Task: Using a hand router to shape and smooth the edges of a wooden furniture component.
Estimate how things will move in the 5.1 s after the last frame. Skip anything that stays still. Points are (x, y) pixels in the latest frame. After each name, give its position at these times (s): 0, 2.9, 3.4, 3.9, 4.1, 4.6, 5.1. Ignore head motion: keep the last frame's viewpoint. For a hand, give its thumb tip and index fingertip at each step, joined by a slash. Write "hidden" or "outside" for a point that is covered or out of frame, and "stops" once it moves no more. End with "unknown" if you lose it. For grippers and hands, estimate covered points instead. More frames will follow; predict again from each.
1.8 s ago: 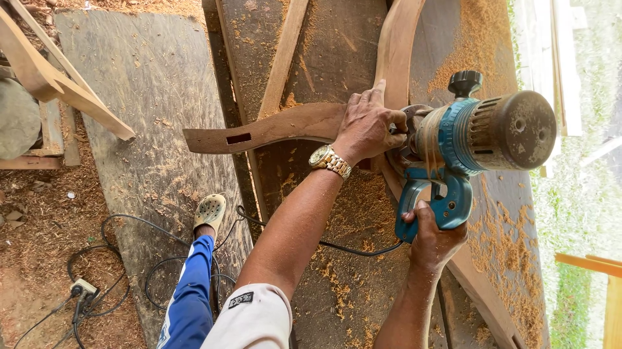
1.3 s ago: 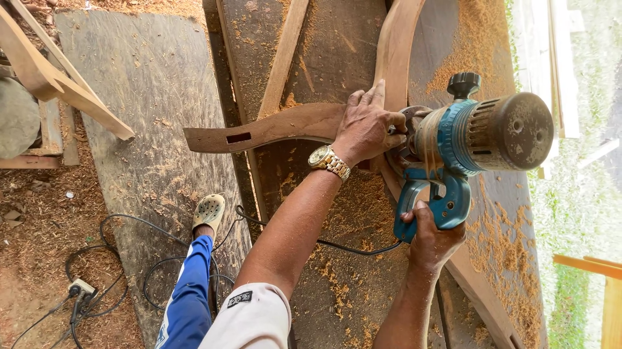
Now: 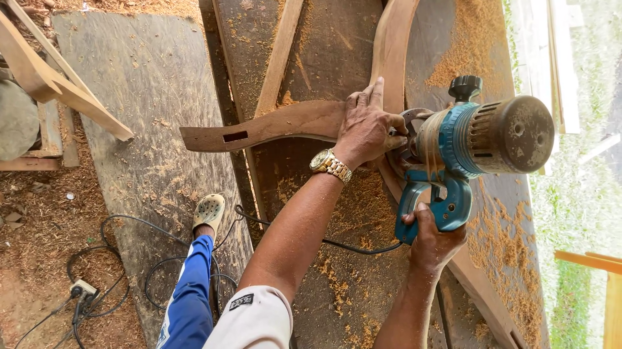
teal electric hand router: (467, 142) hidden hidden hidden (507, 210) (463, 150) (460, 131)
curved wooden chair side frame: (380, 115) (366, 40) (418, 19) (396, 56) stops
left hand: (404, 143)/(404, 131) (397, 244)/(385, 240) (391, 235)/(377, 233) (388, 228)/(396, 217) (383, 175)/(387, 147) (392, 155)/(393, 98) (393, 132)/(390, 118)

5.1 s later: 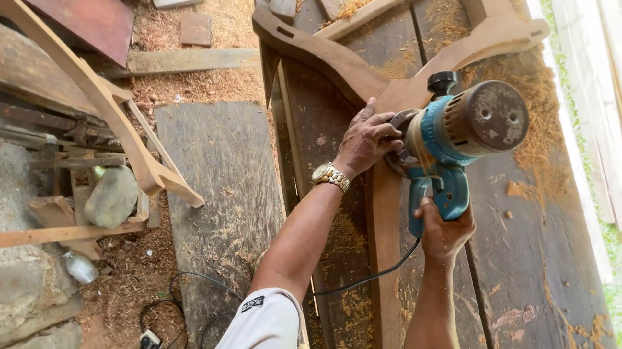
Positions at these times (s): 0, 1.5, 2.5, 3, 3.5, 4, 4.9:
teal electric hand router: (450, 134) (444, 128) stops
right hand: (427, 199)/(436, 190) (418, 190)/(432, 180) stops

